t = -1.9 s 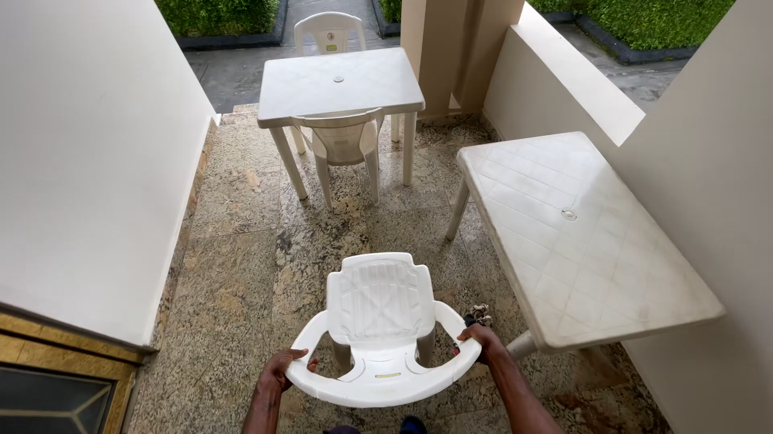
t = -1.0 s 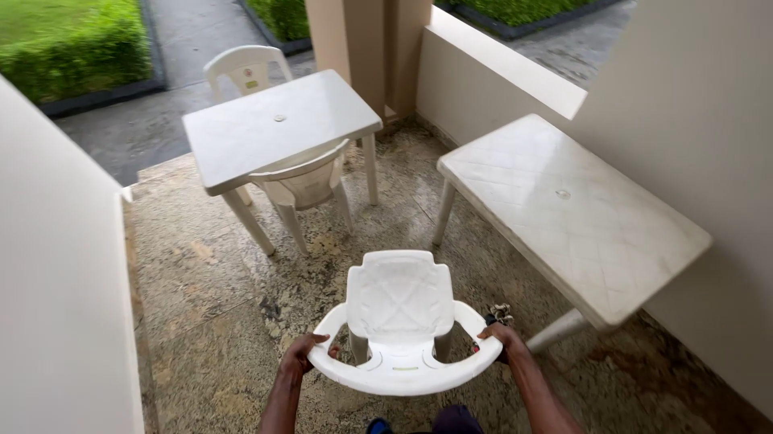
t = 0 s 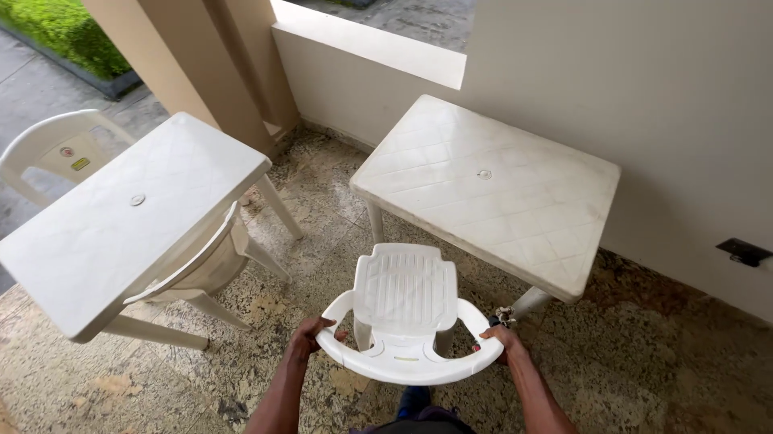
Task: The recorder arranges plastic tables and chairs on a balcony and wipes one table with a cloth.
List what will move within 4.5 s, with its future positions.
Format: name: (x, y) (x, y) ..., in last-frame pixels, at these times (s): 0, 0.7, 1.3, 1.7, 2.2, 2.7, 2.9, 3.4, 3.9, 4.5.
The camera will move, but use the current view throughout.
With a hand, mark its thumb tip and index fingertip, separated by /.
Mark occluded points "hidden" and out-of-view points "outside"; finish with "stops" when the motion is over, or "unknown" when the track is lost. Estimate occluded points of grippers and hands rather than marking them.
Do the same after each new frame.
white plastic armchair: (406, 323) (404, 288) (410, 279) (410, 281) (411, 286) stops
dark frayed cloth: (501, 318) (486, 304) (485, 297) (485, 298) (490, 308) (487, 303) (485, 303) (491, 251) (535, 246) (414, 200)
left hand: (334, 322)/(329, 323) (342, 262)/(341, 264) (353, 251)/(354, 252) (356, 249)/(357, 251) (355, 253)/(353, 256) (350, 252)/(350, 253) (355, 248)/(350, 252) (373, 217)/(364, 210) (397, 208)/(382, 181) (395, 221)/(383, 181)
right hand: (480, 332)/(478, 333) (462, 310)/(464, 314) (460, 303)/(463, 307) (462, 304)/(466, 309) (469, 310)/(473, 321) (465, 307)/(471, 317) (473, 302)/(475, 317) (489, 246)/(497, 263) (526, 242)/(543, 251) (408, 210)/(405, 194)

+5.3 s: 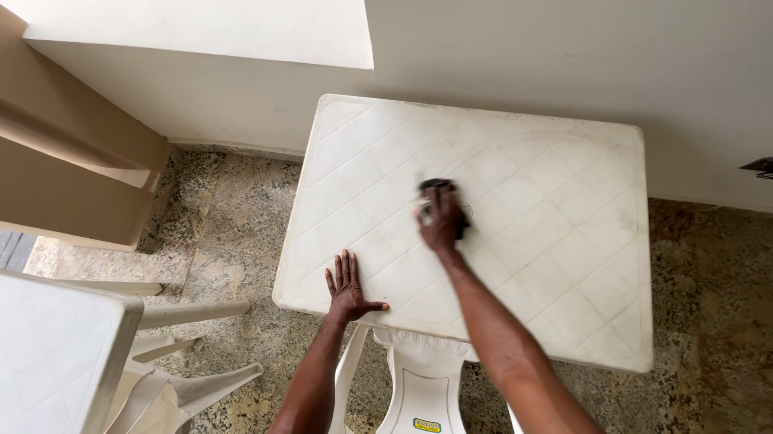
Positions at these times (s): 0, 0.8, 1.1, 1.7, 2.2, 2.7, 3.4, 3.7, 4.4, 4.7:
dark frayed cloth: (442, 203) (596, 198) (497, 159) (466, 154) (469, 105) (315, 184) (540, 271) (488, 273) (411, 296) (502, 306)
left hand: (389, 310)/(351, 254) (387, 309)/(349, 249) (387, 310)/(350, 249) (394, 307)/(354, 249) (392, 302)/(351, 245) (391, 302)/(351, 244) (388, 300)/(359, 244) (368, 293)/(360, 258) (365, 312)/(354, 274) (372, 320)/(360, 282)
right hand: (414, 212)/(431, 184) (573, 200)/(597, 188) (473, 157)/(493, 138) (462, 150)/(453, 151) (445, 111)/(465, 89) (307, 204)/(297, 187) (531, 291)/(533, 270) (470, 295)/(479, 272) (429, 315)/(413, 298) (511, 330)/(499, 307)

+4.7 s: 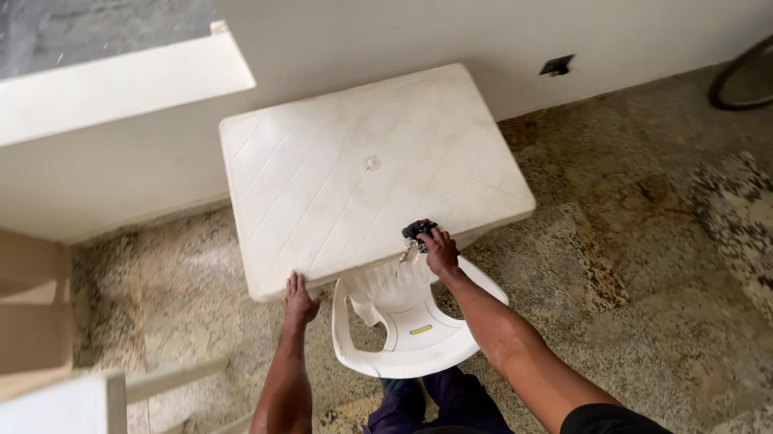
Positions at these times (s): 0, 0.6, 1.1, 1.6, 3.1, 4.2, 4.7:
dark frayed cloth: (419, 234) (423, 252) (355, 280) (333, 320) (376, 230) (345, 192) (345, 192)
left hand: (323, 297)/(299, 270) (344, 288)/(327, 274) (326, 275)/(337, 265) (329, 311)/(316, 295) (335, 286)/(332, 288) outside outside
right hand: (433, 248)/(417, 235) (428, 245)/(423, 245) (368, 274)/(349, 277) (322, 308)/(347, 275) (387, 212)/(396, 215) (223, 395)/(228, 385) outside

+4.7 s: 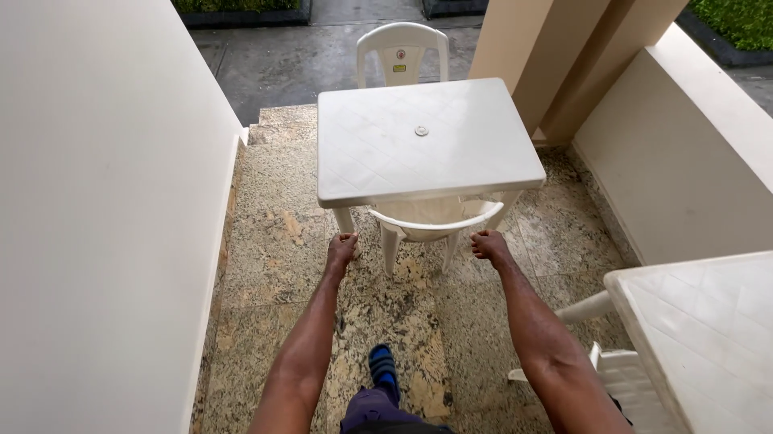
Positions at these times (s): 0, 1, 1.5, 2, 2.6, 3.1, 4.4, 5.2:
white plastic armchair: (425, 219) (425, 219) (468, 180) (479, 199) (468, 205) (461, 195) outside outside
left hand: (357, 232)/(353, 236) (388, 169)/(384, 178) (424, 172)/(414, 183) (428, 198)/(422, 205) (419, 205)/(413, 210) (410, 193)/(404, 199) (423, 365)/(424, 358) outside
right hand: (470, 233)/(473, 237) (487, 163)/(503, 165) (515, 176)/(528, 171) (538, 190)/(537, 194) (530, 206)/(530, 213) (536, 216)/(537, 223) outside outside

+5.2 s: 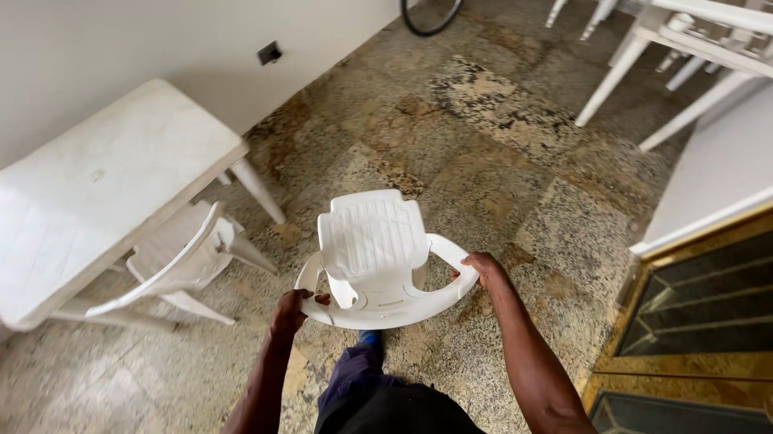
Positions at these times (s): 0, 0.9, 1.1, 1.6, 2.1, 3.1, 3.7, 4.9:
white plastic armchair: (378, 268) (412, 218) (422, 205) (447, 181) (483, 140) (515, 84) (521, 40) (521, 13)
left hand: (312, 299)/(313, 294) (352, 214)/(353, 213) (354, 193)/(363, 199) (383, 163)/(392, 171) (426, 126)/(433, 133) (468, 72)/(470, 77) (475, 27)/(482, 31) (484, 4)/(487, 12)
right hand: (461, 260)/(457, 259) (490, 235)/(488, 238) (498, 226)/(497, 227) (518, 202)/(514, 208) (547, 157)/(543, 164) (572, 97)/(571, 106) (574, 56)/(573, 66) (568, 20)/(566, 29)

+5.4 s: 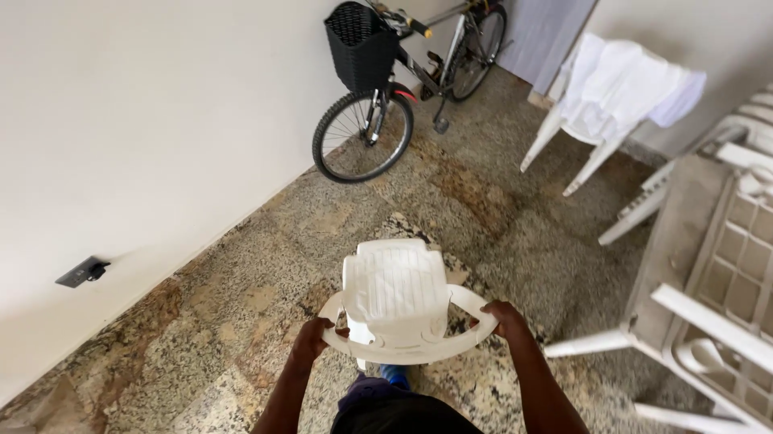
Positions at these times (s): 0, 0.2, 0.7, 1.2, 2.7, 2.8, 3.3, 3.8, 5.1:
white plastic armchair: (399, 309) (388, 289) (354, 242) (338, 230) (361, 285) (364, 284) (366, 286) (378, 282) (372, 310)
left hand: (326, 318)/(335, 321) (324, 310)/(324, 311) (305, 285)/(307, 287) (314, 286)/(311, 295) (411, 319)/(404, 324) (413, 315)/(406, 326) (414, 308)/(405, 318) (430, 301)/(424, 316) outside
right hand: (482, 307)/(479, 306) (467, 276)/(469, 276) (419, 207)/(418, 211) (380, 181)/(379, 186) (319, 220)/(310, 224) (323, 218)/(313, 221) (326, 220)/(313, 224) (336, 225)/(326, 230) (320, 358)/(301, 367)

